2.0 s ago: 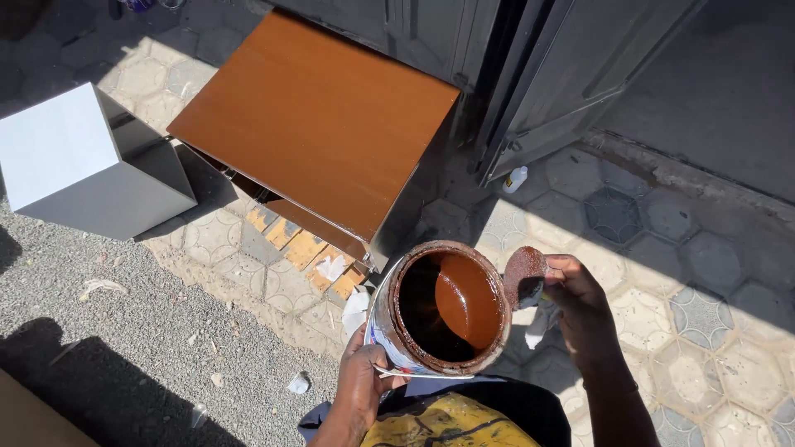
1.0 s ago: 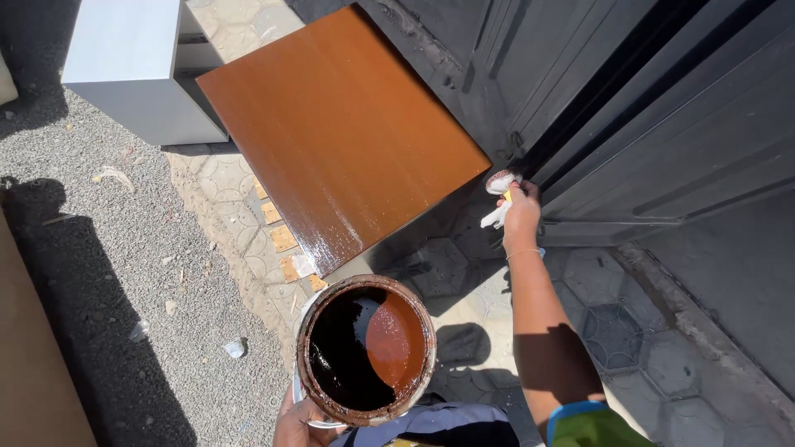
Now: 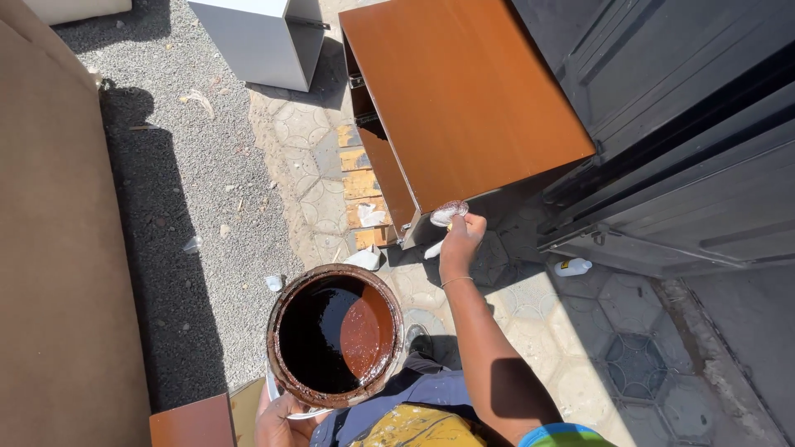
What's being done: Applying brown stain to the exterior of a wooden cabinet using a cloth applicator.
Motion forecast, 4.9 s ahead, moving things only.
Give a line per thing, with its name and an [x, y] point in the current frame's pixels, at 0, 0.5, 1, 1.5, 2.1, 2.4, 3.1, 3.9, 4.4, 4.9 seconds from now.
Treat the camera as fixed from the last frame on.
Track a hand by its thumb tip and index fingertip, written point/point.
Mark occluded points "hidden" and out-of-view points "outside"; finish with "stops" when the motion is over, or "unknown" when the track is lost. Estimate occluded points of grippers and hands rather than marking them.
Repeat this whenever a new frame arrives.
open can of brown stain: [335, 338] [284, 356] [290, 316] [299, 275] [324, 231] [322, 205] [242, 153] [228, 160] [230, 173] [216, 169]
stained white cloth applicator pad: [448, 217] [354, 272] [444, 249] [396, 261] [453, 241] [434, 245] [220, 129] [149, 124] [148, 164] [157, 142]
left hand: [304, 402]/[270, 379] [236, 430]/[222, 388] [241, 382]/[220, 346] [252, 335]/[227, 305] [269, 279]/[256, 248] [263, 238]/[271, 214] [178, 151]/[210, 126] [163, 148]/[199, 123] [150, 179]/[183, 148] [148, 170]/[180, 136]
right hand: [458, 219]/[460, 218] [363, 265]/[365, 267] [453, 248]/[454, 245] [409, 256]/[405, 257] [465, 242]/[464, 239] [447, 245]/[441, 243] [202, 127]/[241, 136] [133, 125]/[169, 116] [128, 167]/[169, 165] [142, 138]/[178, 140]

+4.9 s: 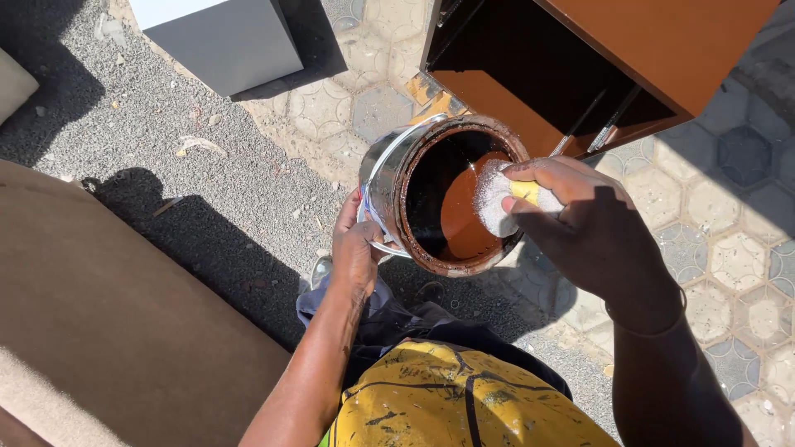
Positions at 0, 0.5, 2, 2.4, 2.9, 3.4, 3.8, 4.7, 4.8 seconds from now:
open can of brown stain: [445, 195] [442, 119] [457, 145] [451, 139] [437, 134] [441, 140] [439, 142] [438, 131] [438, 125]
stained white cloth applicator pad: [506, 197] [451, 115] [416, 71] [416, 85] [428, 131] [424, 124] [410, 139] stops
left hand: [383, 237]/[369, 185] [360, 131]/[369, 97] [382, 103]/[410, 81] [374, 98]/[407, 76] [367, 103]/[395, 83] [370, 110]/[397, 90] [366, 115]/[394, 97] [367, 115]/[389, 97] [365, 110]/[387, 91]
right hand: [510, 202]/[508, 183] [455, 112]/[464, 98] [417, 58]/[432, 63] [413, 71]/[431, 83] [434, 115]/[434, 115] [432, 103]/[427, 106] [411, 127]/[414, 127] [424, 124]/[416, 128] [433, 117]/[423, 121]

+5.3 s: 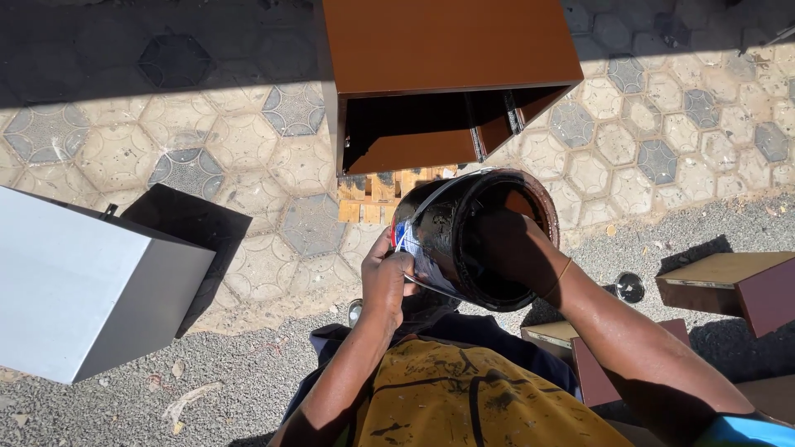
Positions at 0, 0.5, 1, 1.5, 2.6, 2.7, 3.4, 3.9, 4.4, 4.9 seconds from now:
open can of brown stain: [475, 240] [467, 241] [468, 234] [462, 237] [458, 227] [466, 232] [472, 233] [480, 241] [486, 252] [485, 258]
stained white cloth applicator pad: [497, 261] [487, 249] [495, 255] [501, 255] [492, 229] [473, 229] [482, 244] [505, 256] [492, 254] [494, 270]
left hand: [412, 273]/[393, 234] [407, 270]/[394, 231] [408, 265]/[397, 224] [401, 263]/[391, 226] [396, 253]/[377, 223] [396, 252]/[381, 227] [408, 259]/[393, 220] [418, 259]/[407, 215] [417, 260]/[404, 227] [409, 264]/[396, 236]
right hand: [472, 246]/[481, 231] [481, 238]/[475, 235] [500, 239]/[482, 232] [495, 235]/[484, 236] [493, 221]/[486, 219] [480, 223]/[464, 220] [487, 235]/[491, 231] [506, 246]/[494, 248] [488, 245]/[488, 252] [496, 256]/[493, 262]

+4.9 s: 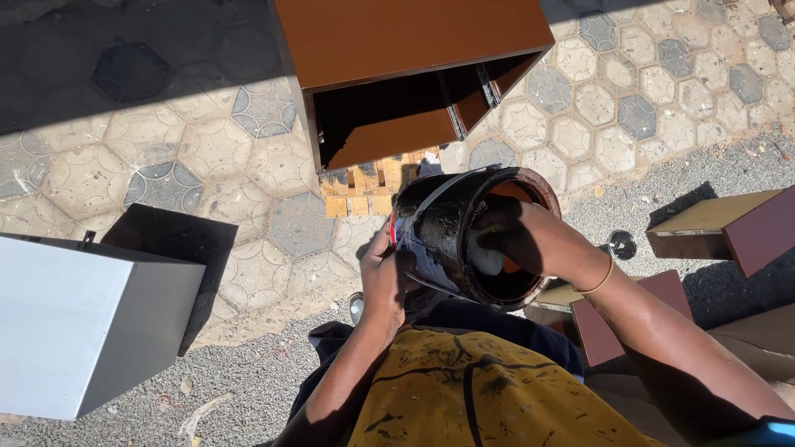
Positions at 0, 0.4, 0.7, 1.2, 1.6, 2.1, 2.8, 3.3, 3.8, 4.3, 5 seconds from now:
open can of brown stain: [476, 237] [471, 233] [472, 241] [466, 243] [458, 245] [438, 229] [453, 132] [385, 49] outside outside outside
stained white cloth applicator pad: [486, 250] [514, 264] [523, 284] [532, 276] [513, 268] [478, 241] [582, 81] [492, 116] [460, 76] [450, 68] [502, 64]
left hand: [400, 254]/[384, 226] [400, 251]/[383, 229] [407, 257]/[387, 231] [404, 265]/[388, 234] [400, 272]/[381, 232] [381, 265]/[369, 225] [379, 146]/[371, 111] [296, 77]/[309, 51] outside outside outside
right hand: [485, 235]/[483, 241] [521, 252]/[506, 249] [509, 259]/[503, 266] [515, 255]/[516, 269] [498, 241]/[491, 257] [475, 199]/[458, 217] [594, 78]/[573, 75] [501, 113]/[496, 108] [473, 67]/[465, 71] [444, 68]/[453, 71] [507, 65]/[512, 63]

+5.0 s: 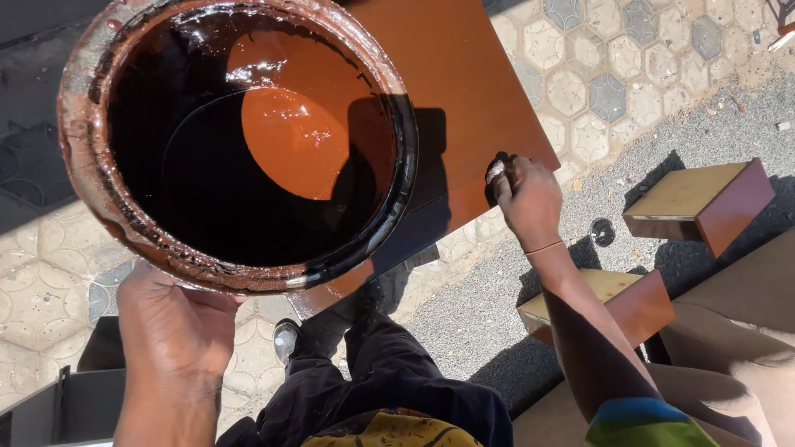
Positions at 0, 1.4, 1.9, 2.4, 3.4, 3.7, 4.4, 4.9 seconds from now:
open can of brown stain: [238, 143] [147, 166] [217, 138] [285, 136] [186, 199] [111, 222] outside [107, 346]
stained white cloth applicator pad: [498, 175] hidden [570, 131] [557, 164] [557, 177] [507, 194] [284, 339] [302, 286]
left hand: [207, 267]/[198, 223] [94, 314]/[101, 280] [205, 347]/[206, 292] [274, 346]/[278, 296] [155, 297]/[176, 264] [96, 343]/[101, 273] outside outside/[18, 403]
right hand: [504, 179]/[508, 171] [354, 253]/[349, 247] [574, 123]/[577, 122] [556, 155]/[546, 156] [568, 179]/[567, 173] [516, 198]/[518, 190] [293, 340]/[288, 337] [304, 296]/[303, 272]

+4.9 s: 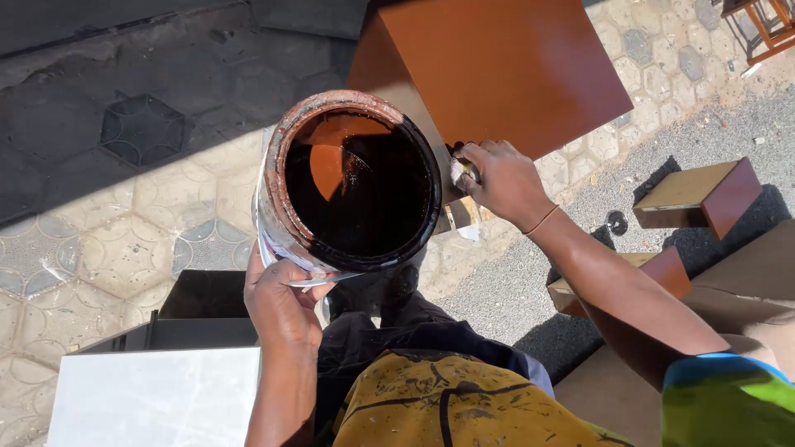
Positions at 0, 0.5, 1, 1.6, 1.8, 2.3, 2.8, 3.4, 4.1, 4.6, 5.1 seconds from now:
open can of brown stain: [348, 186] [322, 231] [339, 210] [430, 229] [451, 231] [473, 219] [481, 242] [502, 256] [504, 248] [523, 260] [517, 255]
stained white cloth applicator pad: [462, 171] [482, 219] [499, 259] [569, 243] [581, 245] [532, 272] [538, 277] [576, 291] [607, 332] [670, 380] [671, 377]
left hand: [303, 270]/[267, 235] [288, 315]/[256, 275] [298, 284]/[282, 241] [364, 269]/[360, 233] [384, 264]/[389, 232] [404, 246]/[407, 217] [413, 253]/[419, 208] [433, 251]/[439, 200] [427, 248]/[441, 184] [432, 249]/[455, 221] [430, 249]/[456, 206]
right hand: [465, 179]/[463, 160] [452, 171]/[459, 185] [505, 255]/[503, 247] [578, 243]/[560, 219] [594, 250]/[569, 236] [537, 288]/[536, 279] [538, 301]/[540, 286] [579, 317]/[590, 323] [628, 335]/[630, 313] [720, 382]/[685, 344] [698, 377]/[674, 335]

